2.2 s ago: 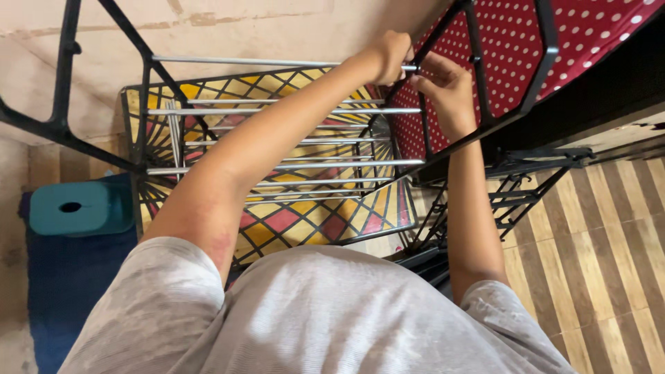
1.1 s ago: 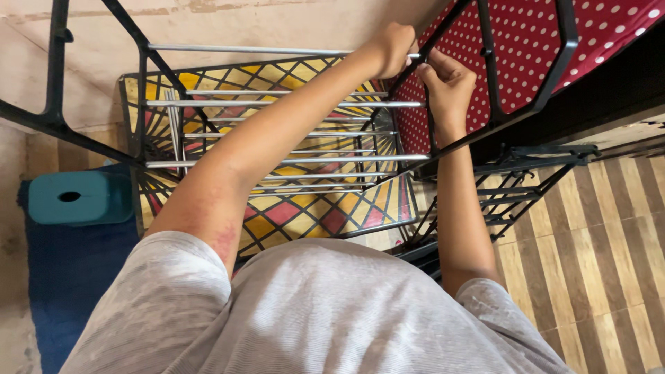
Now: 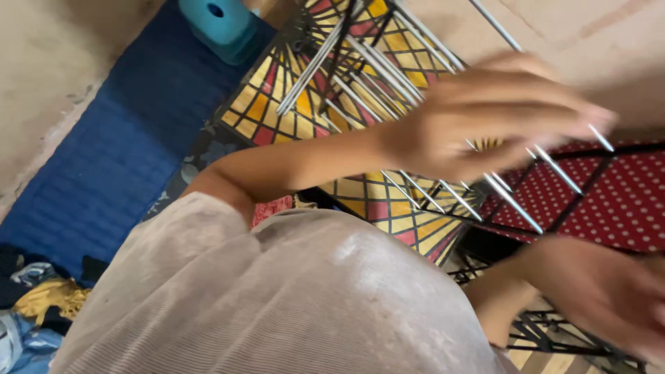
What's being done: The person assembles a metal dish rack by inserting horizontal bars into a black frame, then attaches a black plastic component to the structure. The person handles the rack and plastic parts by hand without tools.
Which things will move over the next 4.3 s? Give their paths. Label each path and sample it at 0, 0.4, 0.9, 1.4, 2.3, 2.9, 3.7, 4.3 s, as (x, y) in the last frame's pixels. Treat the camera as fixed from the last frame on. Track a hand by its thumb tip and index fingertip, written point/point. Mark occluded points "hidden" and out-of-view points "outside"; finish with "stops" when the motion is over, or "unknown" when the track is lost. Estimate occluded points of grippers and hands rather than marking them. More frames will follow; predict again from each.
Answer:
black-framed rack with metal bars: (457, 135) (457, 135) (457, 135) (457, 135) (457, 135) (457, 135) (434, 146) (443, 135)
bundle of silver metal bars: (317, 60) (317, 60) (331, 55) (332, 64) (357, 24) (479, 68) (534, 108) (527, 111)
left hand: (528, 135)/(562, 126) (291, 32)/(290, 33) (289, 78)/(286, 71) (296, 85)/(291, 88) (266, 70)/(291, 29) (337, 68)/(364, 36) (397, 25)/outside (386, 22)/outside
right hand: (586, 305)/(632, 304) (288, 85)/(288, 85) (286, 80)/(287, 78) (292, 79)/(306, 73) (274, 9)/(274, 1) (360, 119)/(359, 121) (480, 85)/(486, 96) (468, 86)/(470, 95)

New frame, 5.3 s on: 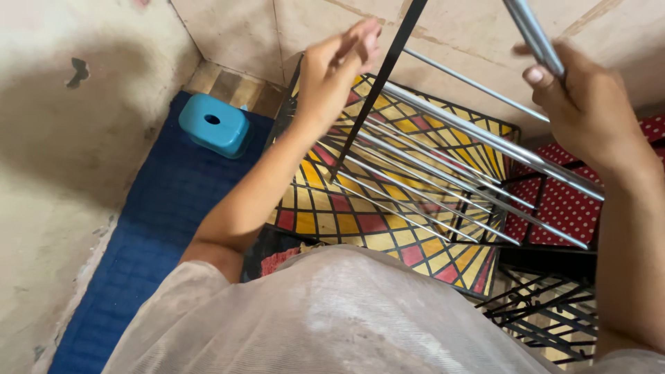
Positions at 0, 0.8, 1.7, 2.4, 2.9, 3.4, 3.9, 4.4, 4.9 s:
black-framed rack with metal bars: (452, 156) (458, 153) (464, 150) (474, 142) (474, 144) (475, 151) (475, 157) (512, 171) (507, 195)
bundle of silver metal bars: (551, 62) (521, 64) (553, 43) (559, 64) (576, 46) (576, 53) (565, 72) stops
silver metal bar: (494, 140) (494, 140) (494, 140) (494, 140) (494, 140) (494, 140) (494, 140) (494, 140) (568, 201)
silver metal bar: hidden (511, 77) (499, 127) stops
left hand: (371, 43)/(373, 19) (407, 23)/(415, 15) (415, 7)/outside outside outside outside/(416, 6) outside (584, 267)/(577, 257) outside
right hand: (529, 69)/(535, 62) (488, 64)/(497, 82) (526, 36)/(516, 38) (515, 34)/(504, 1) (522, 20)/outside (515, 28)/(503, 19) (538, 53)/(546, 6) outside outside

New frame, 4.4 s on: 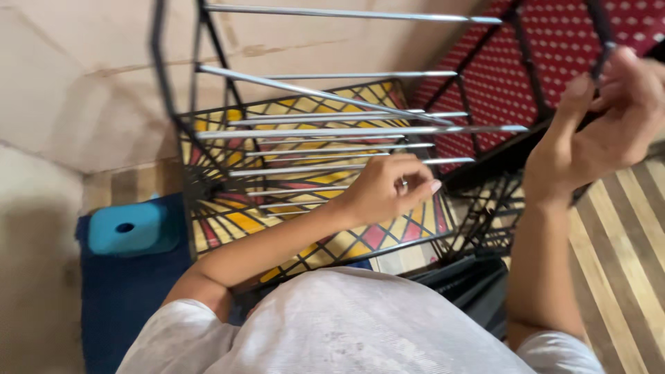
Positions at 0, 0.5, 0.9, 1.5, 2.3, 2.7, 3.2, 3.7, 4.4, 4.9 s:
black-framed rack with metal bars: (343, 130) (370, 144) (370, 142) (368, 149) (368, 149) (372, 151) (354, 146) (369, 141) (364, 142) (370, 142)
silver metal bar: (359, 132) (381, 137) (393, 133) (415, 142) (428, 140) stops
silver metal bar: (327, 96) (327, 96) (327, 96) (327, 96) (327, 96) (333, 115) (337, 103) (360, 86) stops
left hand: (435, 185)/(430, 178) (541, 126)/(552, 114) (538, 120)/(549, 115) (551, 128)/(560, 122) (558, 128)/(569, 124) (486, 120)/(508, 101) (471, 103)/(480, 92) (513, 68)/(515, 52) (507, 67)/(516, 48) (511, 67)/(517, 56)
right hand: (569, 72)/(612, 49) (564, 132)/(593, 99) (562, 126)/(575, 97) (568, 127)/(584, 98) (568, 130)/(589, 100) (599, 121)/(587, 92) (499, 119)/(495, 105) (565, 57)/(542, 56) (557, 61)/(541, 58) (564, 58)/(544, 55)

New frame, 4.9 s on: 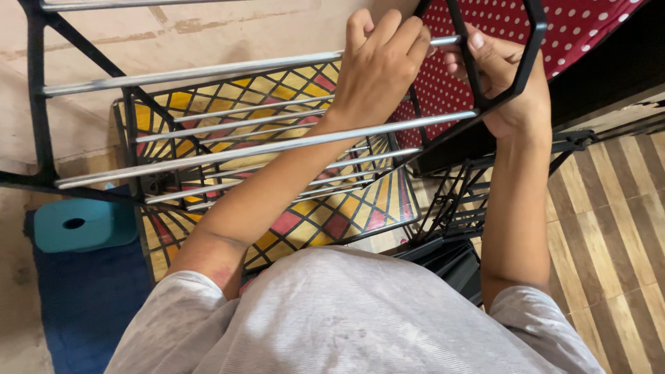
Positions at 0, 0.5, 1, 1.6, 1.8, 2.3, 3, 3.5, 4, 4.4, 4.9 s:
black-framed rack with metal bars: (281, 130) (275, 127) (275, 129) (268, 126) (266, 116) (263, 116) (263, 116) (255, 115) (303, 126) (301, 120) (196, 160)
silver metal bar: (251, 65) (246, 63) (249, 65) (239, 48) stops
left hand: (413, 47)/(419, 32) (417, 46)/(421, 40) (420, 46)/(419, 44) (426, 86)/(411, 86) (401, 61)/(388, 70) outside outside outside outside (358, 85)/(353, 70) outside
right hand: (475, 35)/(458, 29) (475, 35)/(459, 28) (473, 34)/(456, 27) (473, 44)/(456, 30) (467, 27)/outside outside outside outside outside (446, 17)/(427, 6) (431, 80)/(406, 50)

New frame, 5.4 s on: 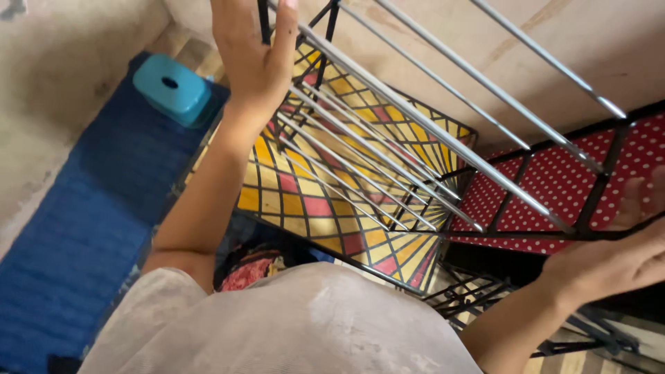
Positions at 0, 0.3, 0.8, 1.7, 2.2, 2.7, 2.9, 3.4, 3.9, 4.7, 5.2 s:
black-framed rack with metal bars: (426, 145) (433, 133) (429, 136) (408, 140) (398, 110) (268, 30) (218, 37) (137, 30) (138, 13) (159, 40) (149, 41)
right hand: outside outside/(646, 179) outside/(626, 187) outside outside outside outside outside outside (169, 18)/(184, 14) (148, 14)/outside

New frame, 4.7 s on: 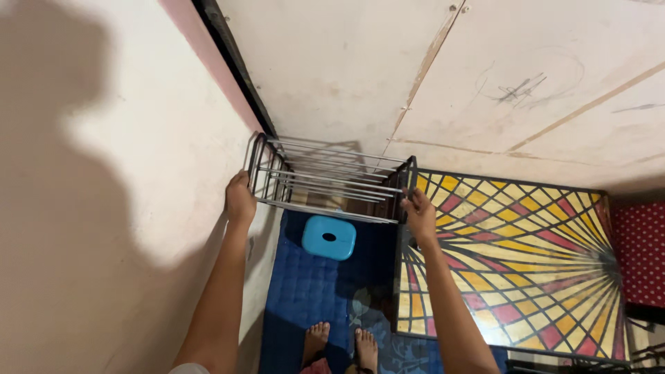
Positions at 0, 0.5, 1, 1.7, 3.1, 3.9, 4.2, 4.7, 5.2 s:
black-framed rack with metal bars: (330, 179) (321, 180) (321, 210) (321, 210) (321, 210) (321, 210) (321, 210) (321, 210) hidden
black plastic rack side frames: (652, 343) (652, 343) (652, 343) (652, 343) (652, 343) (652, 343) outside outside outside
left hand: (244, 186)/(246, 170) (270, 197)/(262, 175) (371, 252)/(373, 226) outside outside outside outside outside outside
right hand: (404, 199)/(410, 188) (387, 202)/(404, 178) (433, 271)/(437, 251) outside outside outside outside outside outside

